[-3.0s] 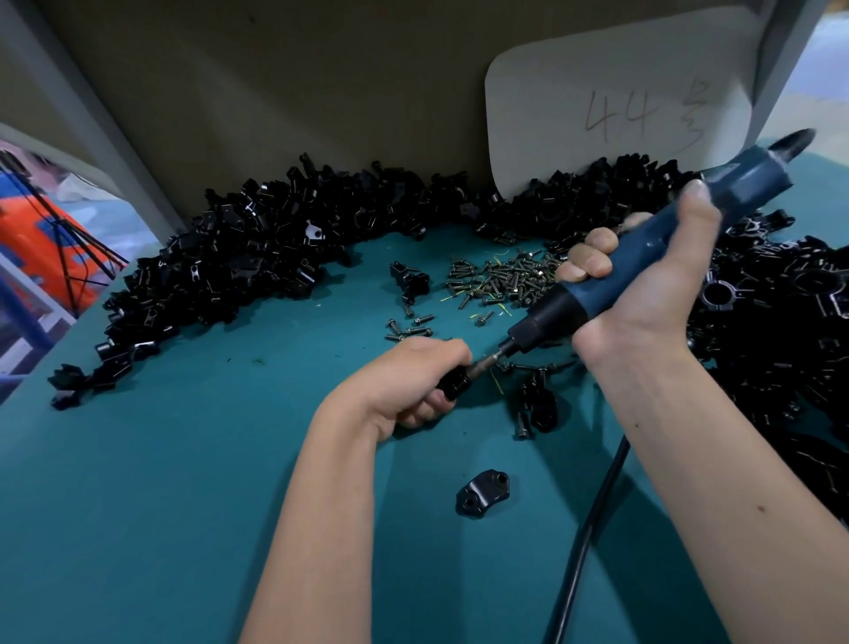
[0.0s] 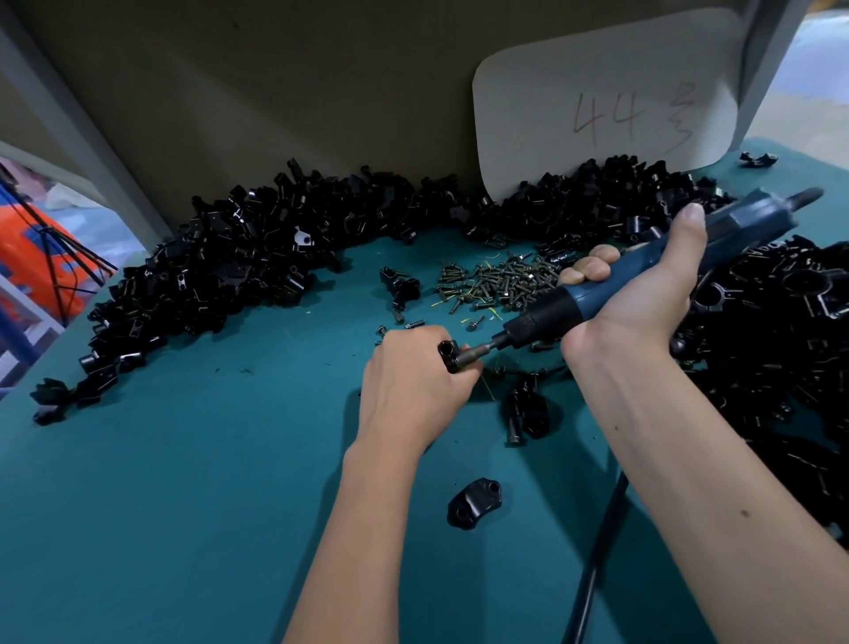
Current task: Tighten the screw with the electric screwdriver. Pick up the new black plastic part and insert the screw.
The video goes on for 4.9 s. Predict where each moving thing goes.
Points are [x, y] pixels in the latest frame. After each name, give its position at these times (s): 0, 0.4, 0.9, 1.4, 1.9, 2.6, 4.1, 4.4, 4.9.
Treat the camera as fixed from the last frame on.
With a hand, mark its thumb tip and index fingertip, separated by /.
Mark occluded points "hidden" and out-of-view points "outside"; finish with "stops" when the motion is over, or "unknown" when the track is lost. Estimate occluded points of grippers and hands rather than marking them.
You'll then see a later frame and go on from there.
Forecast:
blue electric screwdriver: [634, 272] [640, 270] [604, 284] [471, 323] [475, 349] stops
black plastic clamp assembly: [450, 355] [443, 348] [323, 331] [363, 329] [450, 291] hidden hidden hidden hidden
black plastic clamp body: [401, 287] [401, 287] [401, 287] [401, 287] [401, 287] [401, 287] [389, 277] [415, 303] [435, 304]
black plastic clamp cap: hidden hidden hidden hidden hidden hidden [522, 228] [485, 264] [470, 271]
left hand: [468, 355]/[441, 375] [464, 337]/[443, 355] [354, 295]/[364, 329] [344, 307]/[364, 327] [471, 298]/[467, 296] [727, 271]/[703, 271] [385, 289]/[378, 290] [428, 335]/[414, 318] [449, 323]/[420, 323]
right hand: [676, 208]/[632, 240] [678, 201]/[637, 236] [677, 208]/[609, 249] [489, 307]/[483, 307] [528, 266]/[526, 278] [788, 270]/outside [527, 221]/[518, 228] [494, 243]/[473, 255] [481, 258]/[455, 246]

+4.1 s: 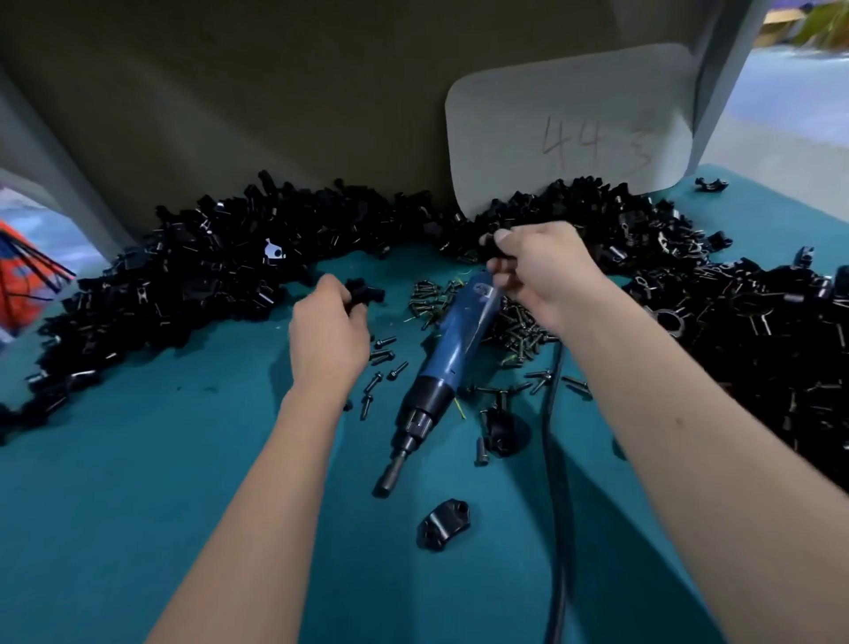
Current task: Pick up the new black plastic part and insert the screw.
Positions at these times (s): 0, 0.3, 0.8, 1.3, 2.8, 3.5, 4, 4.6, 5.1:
black plastic clamp body: [361, 293] [385, 321] [405, 324] [405, 318] [427, 327] [428, 321] [400, 325] [387, 328] [385, 331]
black plastic clamp cap: [492, 247] [455, 283] [440, 290] [450, 277] [437, 312] [434, 303] [412, 311] [398, 307] [396, 309]
left hand: [356, 305]/[349, 306] [398, 354]/[384, 336] [419, 343]/[390, 343] [401, 346]/[406, 308] [427, 323]/[425, 304] [432, 318]/[429, 303] [404, 313]/[400, 308] [389, 314]/[387, 311] [386, 315]/[386, 312]
right hand: [497, 240]/[488, 247] [464, 263]/[443, 274] [451, 278]/[425, 265] [451, 291]/[446, 236] [425, 289]/[452, 324] [447, 323]/[443, 309] [464, 341]/[473, 341] [478, 387]/[485, 374] [483, 349]/[478, 329]

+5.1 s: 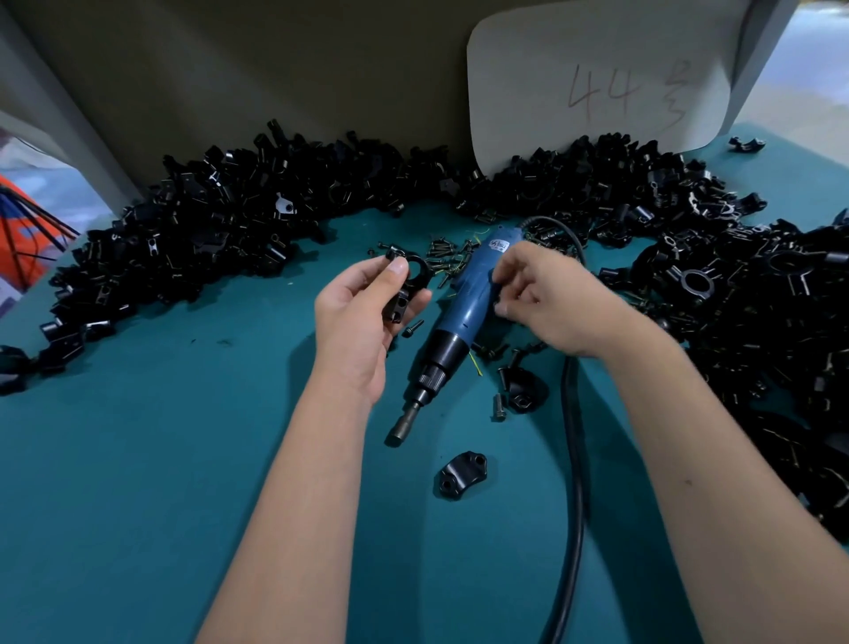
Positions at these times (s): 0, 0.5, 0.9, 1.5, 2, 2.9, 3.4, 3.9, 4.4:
black plastic clamp body: [403, 284] [449, 282] [458, 288] [397, 281] [411, 279] [429, 277] [416, 274] [421, 280] [435, 272]
black plastic clamp cap: [415, 262] [452, 264] [460, 272] [406, 258] [418, 265] [435, 260] [427, 261] [425, 265] [437, 257]
metal screw: hidden [445, 256] [451, 266] [382, 248] [396, 259] [420, 259] [397, 253] [408, 260] [420, 251]
metal screw: hidden hidden hidden hidden [461, 253] [443, 256] [441, 256] [437, 257] [444, 253]
left hand: [404, 268]/[404, 265] [449, 283]/[449, 270] [455, 288]/[456, 275] [393, 265]/[399, 269] [436, 284]/[416, 268] [449, 292]/[440, 272] [434, 284]/[425, 261] [437, 294]/[430, 269] [439, 276]/[432, 268]
right hand: [501, 308]/[497, 286] [461, 262]/[466, 261] [458, 237]/[492, 301] [477, 354]/[493, 351] [470, 247]/[461, 253] [451, 251]/[465, 266] [449, 246]/[434, 253] [430, 256]/[449, 265] [438, 241]/[480, 266]

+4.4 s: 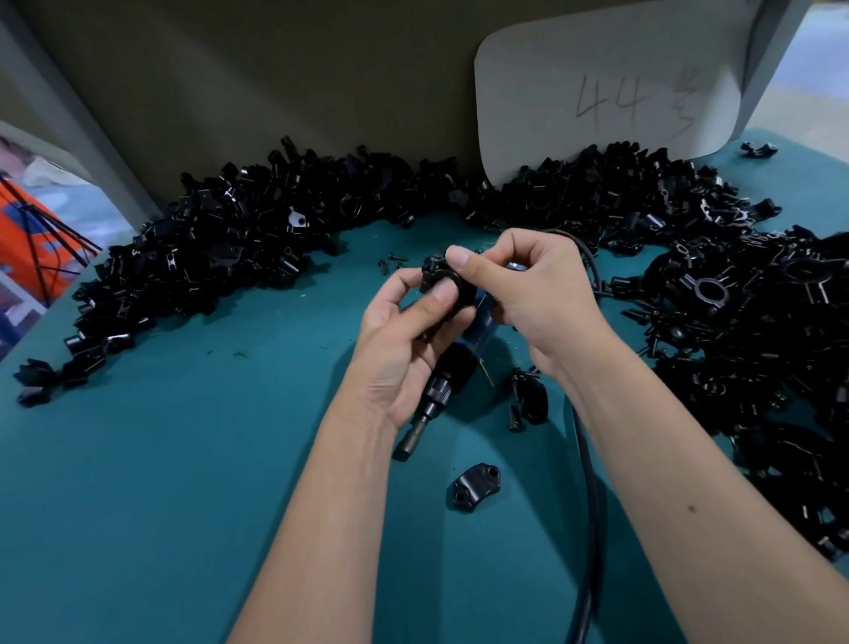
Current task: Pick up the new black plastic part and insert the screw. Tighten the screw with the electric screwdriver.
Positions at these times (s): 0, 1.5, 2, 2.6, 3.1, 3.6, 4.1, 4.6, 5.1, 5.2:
blue electric screwdriver: [471, 336] [471, 336] [471, 336] [471, 336] [471, 336] [471, 336] [469, 319] [523, 220] [557, 211] [557, 213]
black plastic clamp body: [446, 284] [445, 293] [442, 294] [444, 284] [439, 291] [431, 293] [382, 308] [390, 333] [404, 373] [406, 371]
black plastic clamp cap: [448, 270] [450, 280] [445, 281] [450, 272] [447, 274] [436, 284] [386, 293] [399, 326] [412, 369] [414, 367]
metal screw: [431, 264] [445, 274] [441, 281] [437, 269] [426, 263] [402, 271] [382, 278] [409, 311] [424, 340] [426, 339]
metal screw: [455, 266] hidden hidden hidden [458, 271] [442, 292] [427, 310] [415, 326] [423, 365] [426, 363]
left hand: [450, 288]/[443, 280] [463, 304]/[449, 288] [456, 306]/[442, 288] [450, 295]/[446, 284] [430, 283]/[436, 280] [421, 263]/[436, 288] [378, 278]/[378, 306] [397, 309]/[388, 333] [411, 353]/[401, 364] [415, 351]/[403, 363]
right hand: [449, 254]/[490, 278] [454, 261]/[483, 307] [453, 283]/[464, 299] [460, 253]/[497, 298] [460, 241]/[511, 300] [411, 309]/[443, 296] [439, 292]/[519, 269] [513, 170]/[523, 184] [550, 134]/[562, 170] [550, 145]/[563, 177]

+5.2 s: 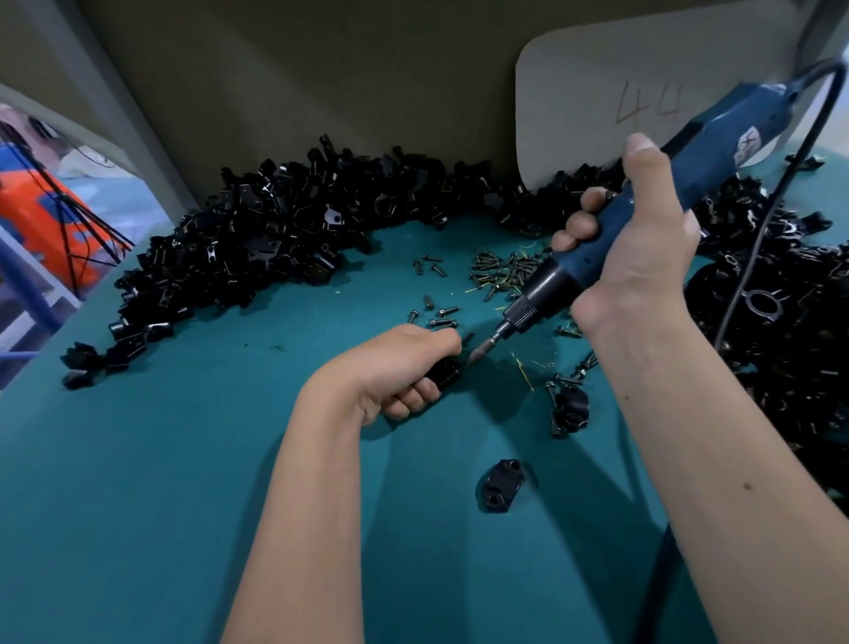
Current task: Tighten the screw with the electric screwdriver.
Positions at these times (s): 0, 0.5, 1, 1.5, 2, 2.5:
blue electric screwdriver: [634, 215] [646, 218] [646, 215] [654, 205] [649, 226] [661, 217]
metal screw: [467, 340] [469, 339] [470, 338] [458, 333] [446, 329] [447, 327]
left hand: [455, 352]/[443, 363] [467, 355]/[451, 367] [468, 355]/[454, 365] [472, 352]/[459, 359] [472, 337]/[459, 356] [474, 339]/[456, 356]
right hand: [612, 148]/[620, 182] [608, 176]/[625, 191] [608, 176]/[627, 189] [614, 170]/[632, 183] [653, 158]/[645, 197] [670, 145]/[654, 184]

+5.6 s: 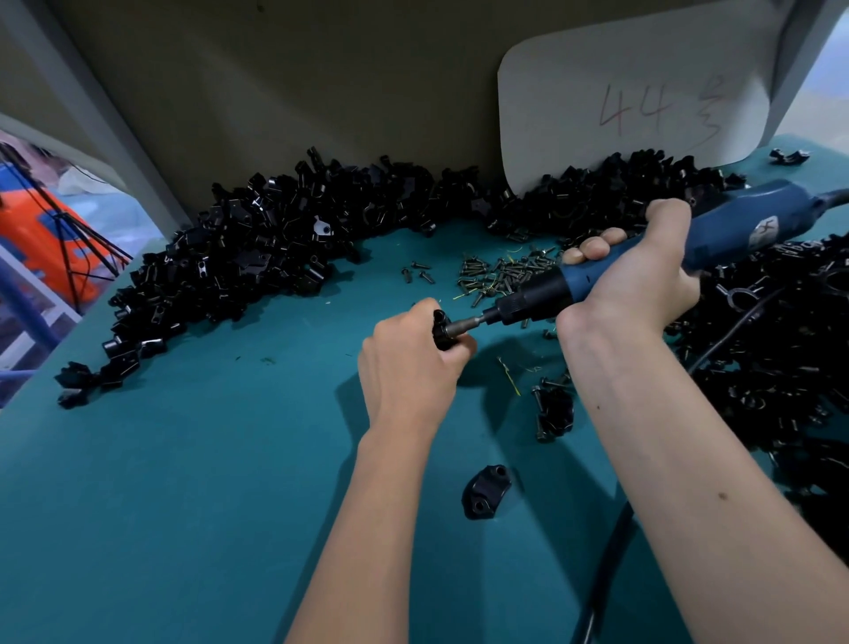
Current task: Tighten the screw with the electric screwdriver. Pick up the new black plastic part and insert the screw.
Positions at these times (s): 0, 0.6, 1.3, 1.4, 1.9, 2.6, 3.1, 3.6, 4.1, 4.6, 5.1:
blue electric screwdriver: [630, 263] [627, 274] [511, 294] [495, 306] [492, 329] [512, 347] stops
black plastic clamp body: [442, 331] [428, 329] [372, 326] [375, 327] [422, 298] [733, 302] hidden hidden hidden hidden hidden
black plastic clamp cap: [446, 328] [432, 326] [380, 306] [382, 307] [423, 275] hidden hidden hidden hidden hidden hidden
black plastic clamp cap: hidden hidden hidden hidden hidden hidden hidden hidden hidden [426, 259] [477, 263]
left hand: [458, 337]/[428, 345] [448, 329]/[420, 341] [351, 285]/[371, 320] [356, 290]/[374, 319] [393, 264]/[407, 288] [722, 262]/[721, 284] [619, 244]/[637, 242] [543, 224]/[561, 215] [386, 266]/[370, 245] [337, 305]/[340, 283] [400, 323]/[364, 314]
right hand: [640, 214]/[645, 223] [612, 227]/[617, 243] [492, 271]/[510, 269] [480, 280]/[495, 287] [524, 279]/[545, 303] [715, 239]/[730, 272] [639, 208]/[625, 208] [562, 212]/[559, 207] [480, 192]/[503, 197] [411, 292]/[403, 273] [475, 267]/[464, 252]

